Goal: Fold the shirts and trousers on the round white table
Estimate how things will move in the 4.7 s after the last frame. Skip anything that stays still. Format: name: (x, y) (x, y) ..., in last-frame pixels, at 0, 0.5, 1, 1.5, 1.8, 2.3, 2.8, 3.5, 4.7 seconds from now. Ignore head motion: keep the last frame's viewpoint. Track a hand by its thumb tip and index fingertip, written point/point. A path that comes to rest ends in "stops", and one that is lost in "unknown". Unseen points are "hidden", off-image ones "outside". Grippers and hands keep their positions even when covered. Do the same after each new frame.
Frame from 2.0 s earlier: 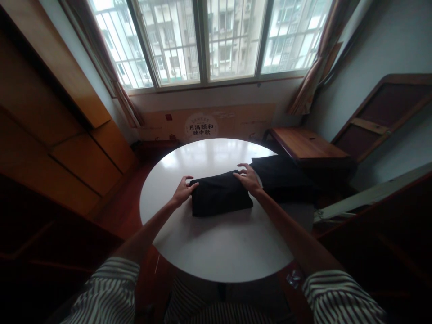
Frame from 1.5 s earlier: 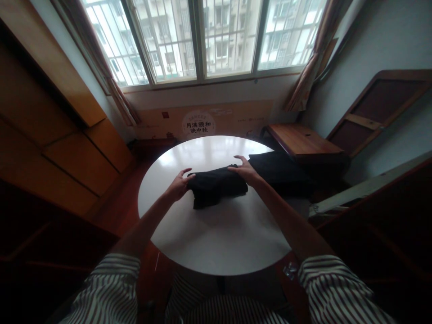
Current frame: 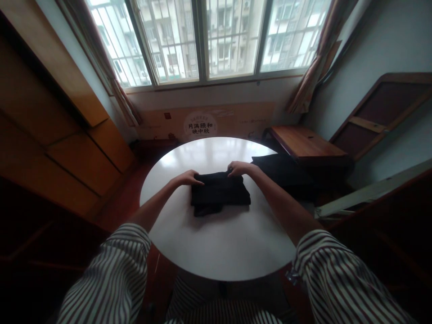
black garment: (220, 193) (214, 173) (223, 211) (223, 210) (223, 208) (224, 210) (224, 210) (222, 213) (217, 212)
left hand: (203, 185)/(198, 182) (197, 191)/(203, 191) (206, 201)/(201, 182) (199, 188)/(198, 189) (199, 184)/(197, 188) (210, 212)/(214, 202) (233, 197)/(237, 191) (232, 190)/(235, 191) (219, 181)/(224, 180)
right hand: (229, 178)/(228, 175) (247, 189)/(238, 190) (242, 206)/(236, 195) (239, 191)/(246, 201) (237, 191)/(242, 199) (248, 200)/(249, 199) (251, 205)/(249, 198) (243, 205)/(240, 205) (230, 204)/(221, 192)

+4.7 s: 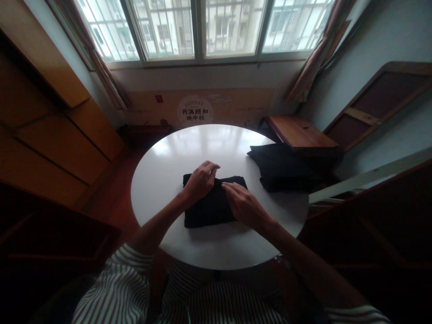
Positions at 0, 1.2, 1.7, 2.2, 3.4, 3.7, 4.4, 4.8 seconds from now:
black garment: (214, 203) (217, 189) (234, 189) (220, 197) (221, 195) (220, 197) (219, 197) (219, 193)
left hand: (216, 171)/(222, 169) (196, 168)/(190, 156) (201, 168)/(211, 184) (191, 170)/(203, 175) (203, 179)/(191, 166) (218, 169)/(219, 163) (225, 169)/(221, 169) (212, 168)/(208, 169)
right hand: (227, 195)/(218, 183) (226, 189)/(220, 174) (240, 179)/(234, 178) (234, 177)/(229, 172) (239, 213)/(238, 202) (239, 219)/(236, 197) (236, 223)/(233, 221) (228, 217)/(219, 212)

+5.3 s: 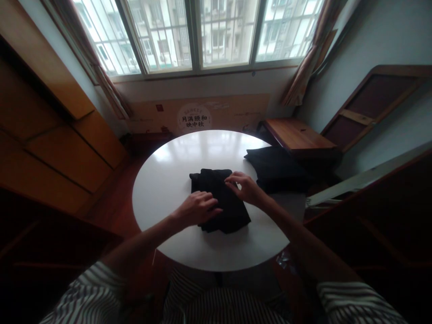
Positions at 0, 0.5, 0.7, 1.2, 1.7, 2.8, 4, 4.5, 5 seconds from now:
black garment: (223, 198) (220, 200) (221, 198) (221, 196) (218, 193) (223, 203) (229, 181) (281, 163) (278, 163)
left hand: (220, 211)/(216, 204) (204, 226)/(216, 220) (214, 225)/(226, 217) (229, 226)/(228, 224) (240, 242)/(248, 221) (223, 197)/(219, 195) (222, 198)/(218, 189) (274, 167)/(270, 162) unknown
right hand: (227, 184)/(224, 184) (220, 169)/(219, 171) (210, 172)/(210, 170) (201, 170)/(202, 172) (217, 169)/(219, 172) (223, 173)/(230, 178) (240, 155)/(239, 141) unknown

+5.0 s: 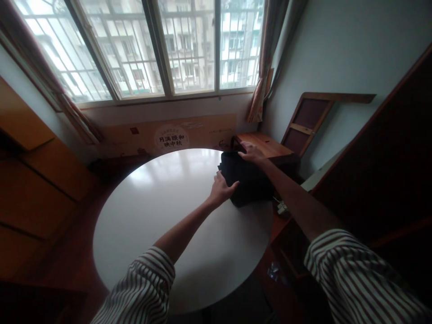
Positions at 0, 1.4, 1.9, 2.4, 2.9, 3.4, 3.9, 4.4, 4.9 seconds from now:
right hand: (234, 154)/(235, 146) (216, 160)/(213, 159) (200, 210)/(195, 199) (203, 226)/(201, 194) stops

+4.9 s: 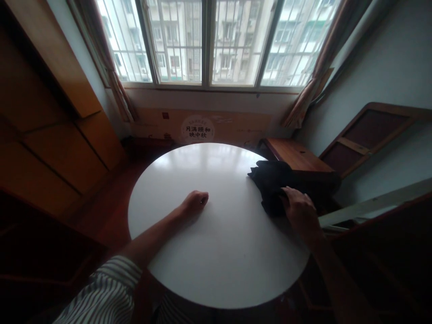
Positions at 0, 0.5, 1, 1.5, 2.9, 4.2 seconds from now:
black garment: (278, 184) (219, 195) (219, 198) (220, 199) (177, 144) (177, 178)
left hand: (202, 202)/(202, 206) (191, 179)/(194, 175) (215, 203)/(218, 197) (210, 189)/(209, 183) (149, 117)/(159, 120) unknown
right hand: (282, 194)/(282, 188) (218, 217)/(214, 211) (234, 193)/(235, 203) (235, 191)/(235, 202) (236, 191)/(237, 194) (249, 186)/(252, 191)

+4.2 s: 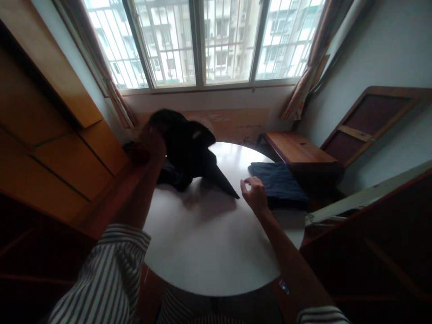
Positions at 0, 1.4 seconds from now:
navy blue garment: (277, 182) (165, 156)
right hand: (241, 181)/(245, 185) (259, 190)/(265, 190)

